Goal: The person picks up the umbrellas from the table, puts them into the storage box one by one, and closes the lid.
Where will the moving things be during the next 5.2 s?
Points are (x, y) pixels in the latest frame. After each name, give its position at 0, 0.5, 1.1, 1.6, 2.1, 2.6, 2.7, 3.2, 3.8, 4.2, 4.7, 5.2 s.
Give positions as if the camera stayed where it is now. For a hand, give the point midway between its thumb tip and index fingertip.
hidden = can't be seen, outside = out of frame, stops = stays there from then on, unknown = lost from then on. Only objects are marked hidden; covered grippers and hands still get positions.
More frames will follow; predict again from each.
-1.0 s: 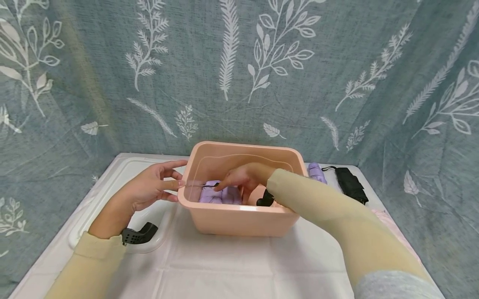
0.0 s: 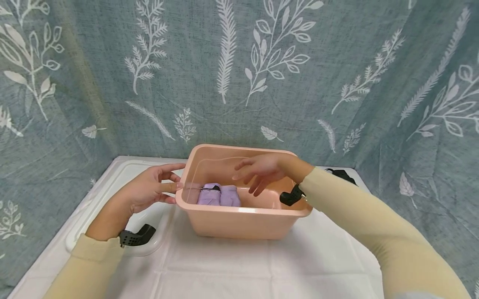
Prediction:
pale pink folded umbrella: (392, 236) (392, 236) (392, 236) (392, 236) (392, 236) (392, 236) (392, 236) (392, 236) (392, 236) (397, 244) hidden hidden
right hand: (225, 173) (246, 163) (285, 163) (326, 174) (359, 191) (370, 209) (369, 210) (368, 218) (373, 224) (372, 228) unknown

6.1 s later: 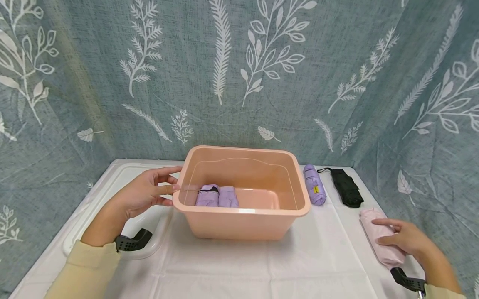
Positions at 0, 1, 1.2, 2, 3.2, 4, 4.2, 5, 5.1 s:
pale pink folded umbrella: (381, 237) (372, 227) (367, 219) (353, 198) (330, 185) (303, 178) (298, 174) (275, 165) (272, 165)
right hand: (360, 228) (351, 222) (347, 215) (337, 194) (320, 182) (293, 174) (286, 168) (261, 156) (258, 157)

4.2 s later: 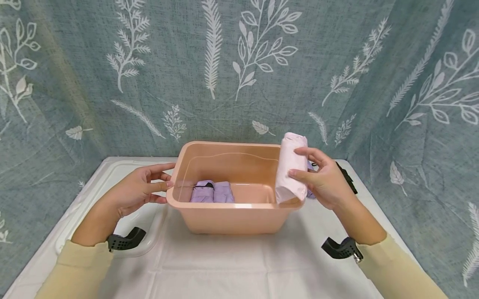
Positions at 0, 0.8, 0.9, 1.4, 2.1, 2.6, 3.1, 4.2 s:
pale pink folded umbrella: (292, 168) (269, 159) (266, 160) (258, 164) (247, 175) (243, 181) (240, 189) (241, 193)
right hand: (280, 162) (255, 151) (251, 152) (240, 156) (229, 167) (225, 174) (223, 183) (226, 190)

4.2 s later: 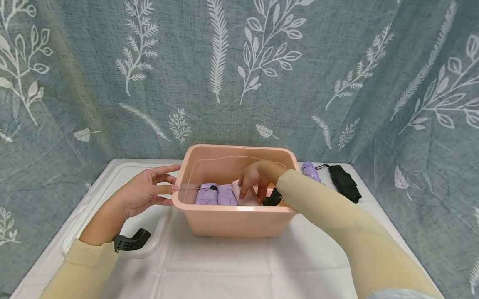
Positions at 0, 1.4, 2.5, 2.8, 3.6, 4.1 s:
right hand: (230, 193) (221, 185) (233, 172) (241, 165) (294, 150) (323, 157)

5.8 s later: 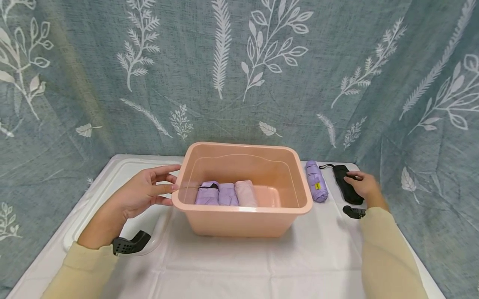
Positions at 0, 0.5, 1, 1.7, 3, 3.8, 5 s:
black folded umbrella: (348, 184) (344, 186) (346, 188) (347, 190) (344, 196) (345, 197) hidden
right hand: (334, 175) (330, 177) (329, 177) (328, 178) (326, 182) (324, 180) (320, 161)

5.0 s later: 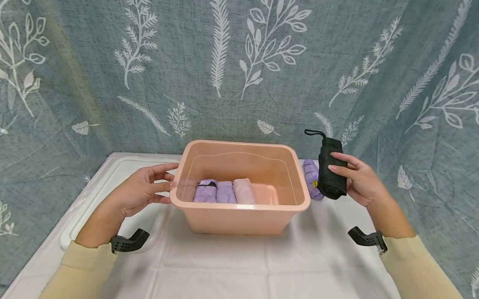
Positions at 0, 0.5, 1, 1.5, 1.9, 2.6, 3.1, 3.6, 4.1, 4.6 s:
black folded umbrella: (332, 169) (319, 161) (298, 157) (279, 160) (267, 165) (255, 175) (254, 181) (255, 186) (256, 188) (256, 190)
right hand: (318, 159) (305, 156) (283, 151) (263, 152) (249, 158) (237, 171) (234, 179) (234, 186) (235, 189) (237, 193)

